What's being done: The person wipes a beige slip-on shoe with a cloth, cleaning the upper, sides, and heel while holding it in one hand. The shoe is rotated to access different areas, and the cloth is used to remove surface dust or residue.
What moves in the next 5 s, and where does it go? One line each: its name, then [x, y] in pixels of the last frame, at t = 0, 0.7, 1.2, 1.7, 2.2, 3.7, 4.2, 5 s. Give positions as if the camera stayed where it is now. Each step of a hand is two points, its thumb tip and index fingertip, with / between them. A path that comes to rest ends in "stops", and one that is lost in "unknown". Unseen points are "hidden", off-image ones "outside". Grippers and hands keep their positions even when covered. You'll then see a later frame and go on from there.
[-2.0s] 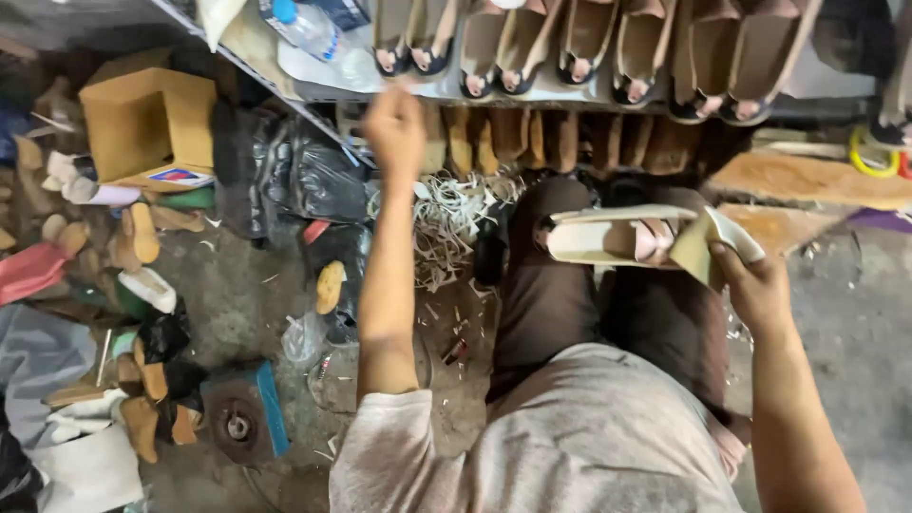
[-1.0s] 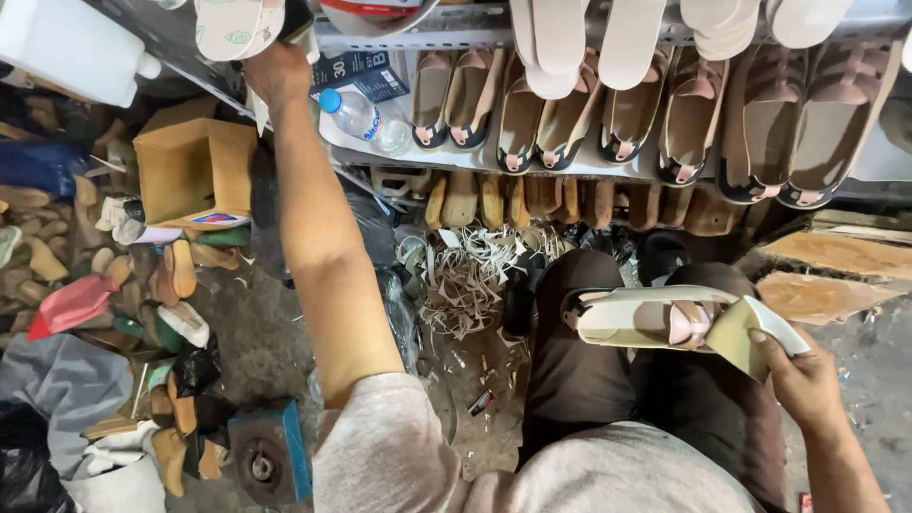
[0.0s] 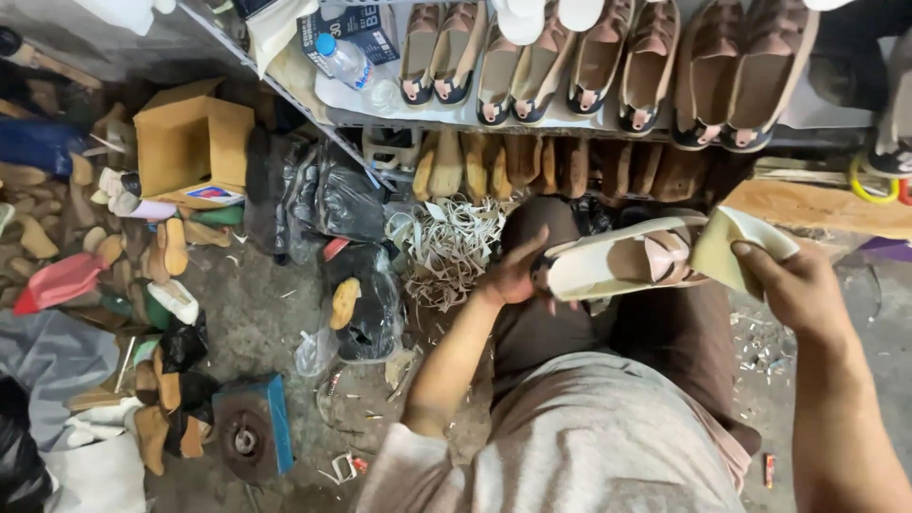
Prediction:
beige slip-on shoe with pink straps: [620, 259] [586, 230] [570, 212] [578, 221] [593, 226] [610, 253] [601, 261] [606, 262]
pale yellow cleaning cloth: [737, 248] [656, 224] [592, 258] [650, 226] [695, 204] [672, 169] [612, 230] [636, 209]
left hand: [542, 234]/[595, 258] [534, 249]/[600, 280] [506, 272]/[572, 278] [510, 278]/[580, 275] [543, 245]/[594, 294] [581, 276]/[599, 246] [580, 275]/[589, 248] [584, 273]/[599, 242]
right hand: [740, 244]/[754, 275] [659, 253]/[664, 231] [603, 280]/[592, 260] [650, 243]/[653, 224] [680, 212]/[682, 202] [675, 184]/[678, 167] [626, 256]/[611, 236] [658, 231]/[634, 210]

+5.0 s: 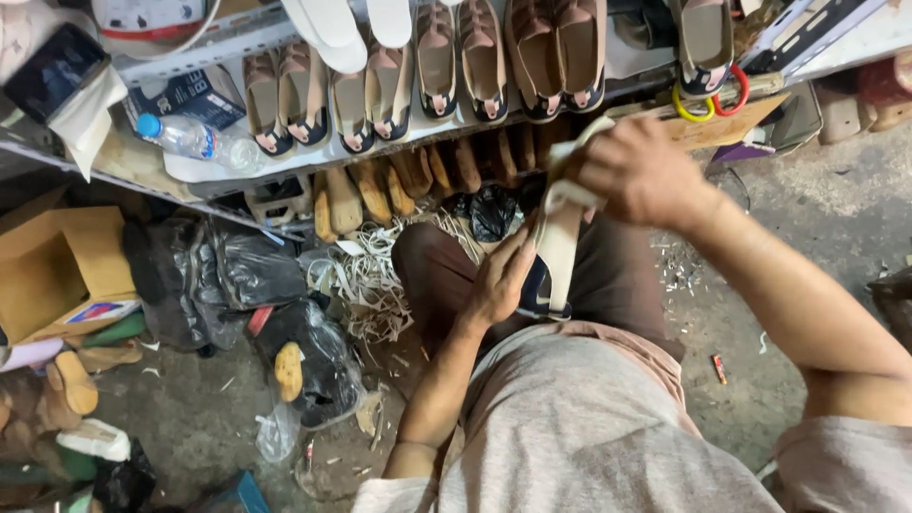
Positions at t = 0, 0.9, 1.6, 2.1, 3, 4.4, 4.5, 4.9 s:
beige slip-on shoe with pink straps: [557, 235] [561, 203] [563, 226] [558, 232] [553, 231] [558, 228] [555, 223] [549, 225]
pale yellow cleaning cloth: [573, 174] [539, 234] [643, 103] [591, 145] [591, 158] [613, 126] [606, 133] [598, 143]
left hand: [534, 243]/[544, 212] [528, 245]/[542, 218] [514, 250]/[536, 219] [522, 247]/[543, 220] [517, 247]/[537, 222] [512, 252]/[533, 221] [505, 251]/[525, 223] [498, 243]/[533, 237]
right hand: [597, 192]/[571, 174] [570, 249]/[555, 245] [654, 110]/[644, 114] [576, 178]/[577, 155] [594, 175]/[586, 159] [610, 127]/[626, 116] [604, 143]/[615, 129] [586, 154]/[601, 133]

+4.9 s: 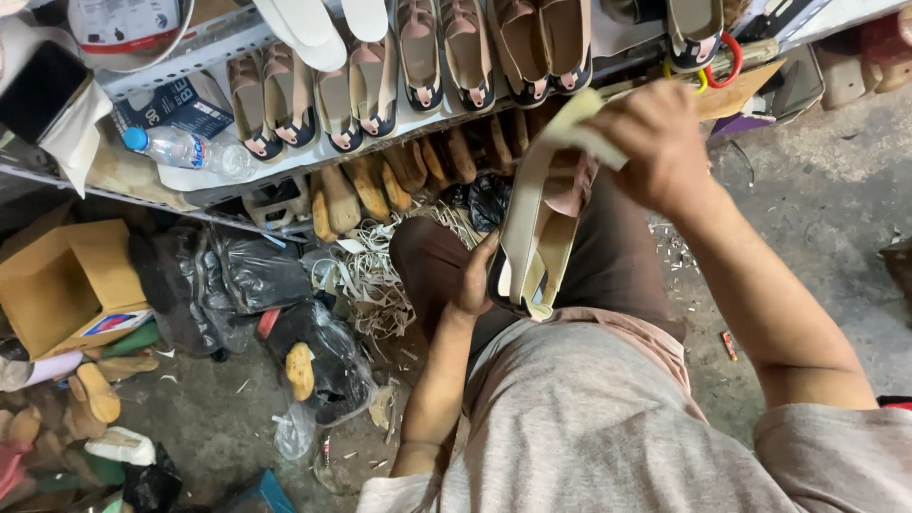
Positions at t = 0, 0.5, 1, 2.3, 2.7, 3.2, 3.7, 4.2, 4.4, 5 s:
beige slip-on shoe with pink straps: [542, 214] [536, 216] [526, 214] [508, 208] [515, 202] [533, 216] [512, 203] [503, 195] [508, 194] [499, 179]
pale yellow cleaning cloth: [584, 128] [564, 129] [558, 130] [584, 120] [549, 145] [526, 159] [543, 147] [543, 157] [604, 139] [539, 196]
left hand: [492, 236]/[527, 227] [485, 236]/[518, 224] [478, 243]/[509, 229] [492, 307]/[479, 238] [472, 236]/[493, 223] [489, 238]/[510, 226] [511, 271]/[494, 242] [455, 245]/[523, 255] [463, 245]/[524, 253] [451, 253]/[519, 240]
right hand: [573, 140]/[587, 117] [556, 152]/[557, 124] [548, 162]/[553, 125] [585, 144]/[583, 111] [553, 168]/[549, 151] [534, 191]/[528, 163] [556, 169]/[546, 151] [558, 174]/[541, 153] [604, 151]/[593, 133] [556, 205]/[535, 178]

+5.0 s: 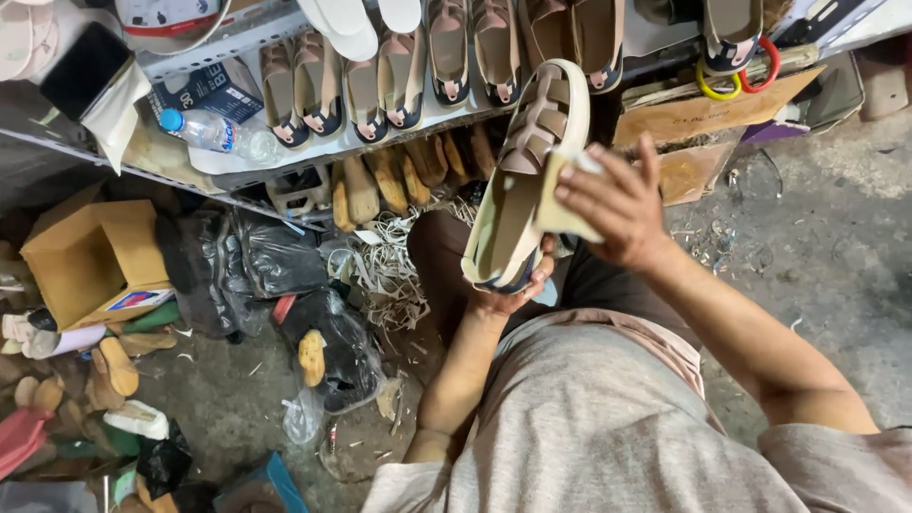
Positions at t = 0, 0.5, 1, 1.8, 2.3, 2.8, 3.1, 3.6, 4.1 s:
beige slip-on shoe with pink straps: [524, 178] [535, 181] [537, 180] [532, 171] [538, 166] [529, 173] [529, 182] [547, 200] [573, 208]
pale yellow cleaning cloth: [564, 197] [573, 184] [568, 175] [589, 210] [527, 252] [546, 218] [561, 194] [621, 145] [653, 105]
left hand: [472, 249]/[541, 240] [491, 227]/[547, 234] [501, 219]/[548, 245] [490, 215]/[542, 228] [477, 230]/[545, 231] [469, 247]/[530, 227] [464, 245]/[536, 234] [487, 245]/[550, 253] [524, 237]/[546, 209]
right hand: [581, 206]/[561, 178] [574, 199]/[554, 168] [580, 201]/[562, 171] [610, 228]/[586, 193] [548, 279]/[521, 242] [569, 250]/[535, 213] [581, 208]/[563, 174] [622, 165]/[611, 126] [651, 122]/[647, 120]

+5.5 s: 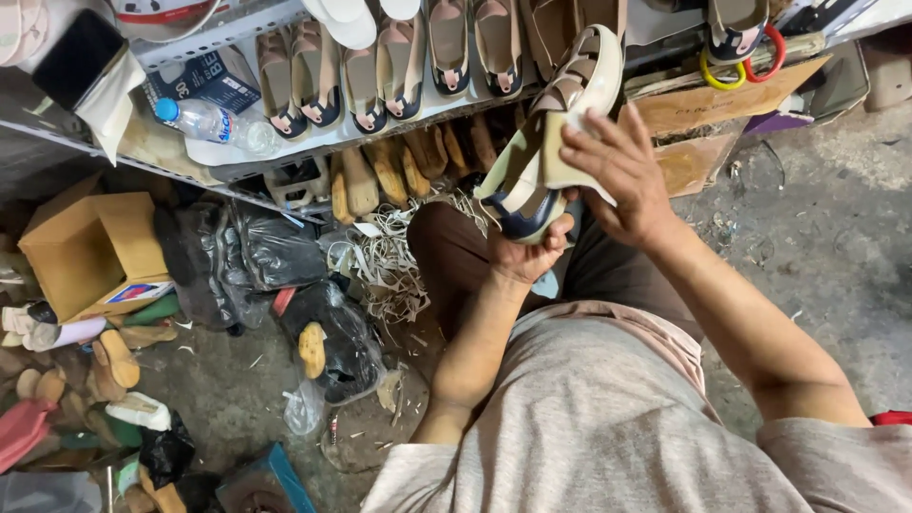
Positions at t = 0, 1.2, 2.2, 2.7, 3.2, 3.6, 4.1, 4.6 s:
beige slip-on shoe with pink straps: [549, 131] [527, 114] [557, 134] [551, 138] [546, 132] [545, 141] [545, 147] [548, 137]
pale yellow cleaning cloth: [567, 154] [548, 214] [557, 242] [574, 200] [565, 216] [582, 197] [583, 191] [585, 188]
left hand: [500, 188]/[562, 179] [503, 183]/[547, 173] [503, 206]/[563, 196] [498, 199]/[557, 192] [499, 187]/[559, 182] [510, 159]/[559, 154] [507, 159]/[554, 153] [510, 159]/[550, 155]
right hand: [580, 168]/[577, 136] [551, 254]/[548, 198] [579, 257]/[558, 226] [594, 242]/[563, 202] [578, 247]/[555, 214] [581, 218]/[571, 197] [581, 210]/[577, 191] [582, 213]/[577, 189]

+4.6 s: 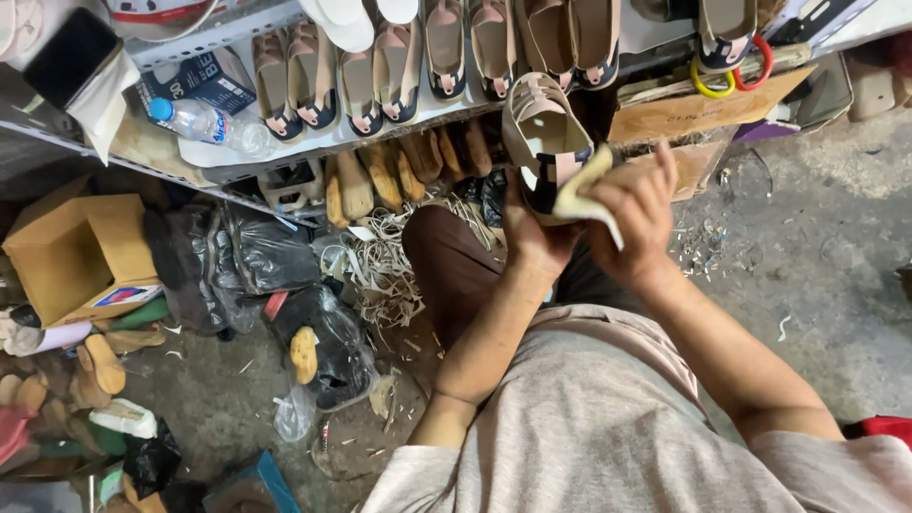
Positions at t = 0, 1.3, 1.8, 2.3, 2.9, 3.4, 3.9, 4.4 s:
beige slip-on shoe with pink straps: [547, 143] [524, 134] [568, 115] [577, 132] [592, 206] [578, 203] [562, 199] [542, 196]
pale yellow cleaning cloth: [586, 194] [577, 217] [580, 192] [570, 222] [624, 117] [656, 100] [650, 115] [613, 146]
left hand: [509, 164]/[549, 160] [509, 168]/[500, 162] [543, 167]/[536, 135] [558, 186]/[557, 157] [556, 234]/[573, 203] [524, 228]/[558, 220] [507, 227]/[545, 218] [491, 229]/[523, 224]
right hand: [583, 218]/[577, 195] [584, 232]/[576, 211] [595, 210]/[577, 195] [586, 227]/[571, 223] [627, 123]/[612, 112] [651, 103]/[652, 99] [653, 125]/[643, 110] [618, 161]/[608, 144]

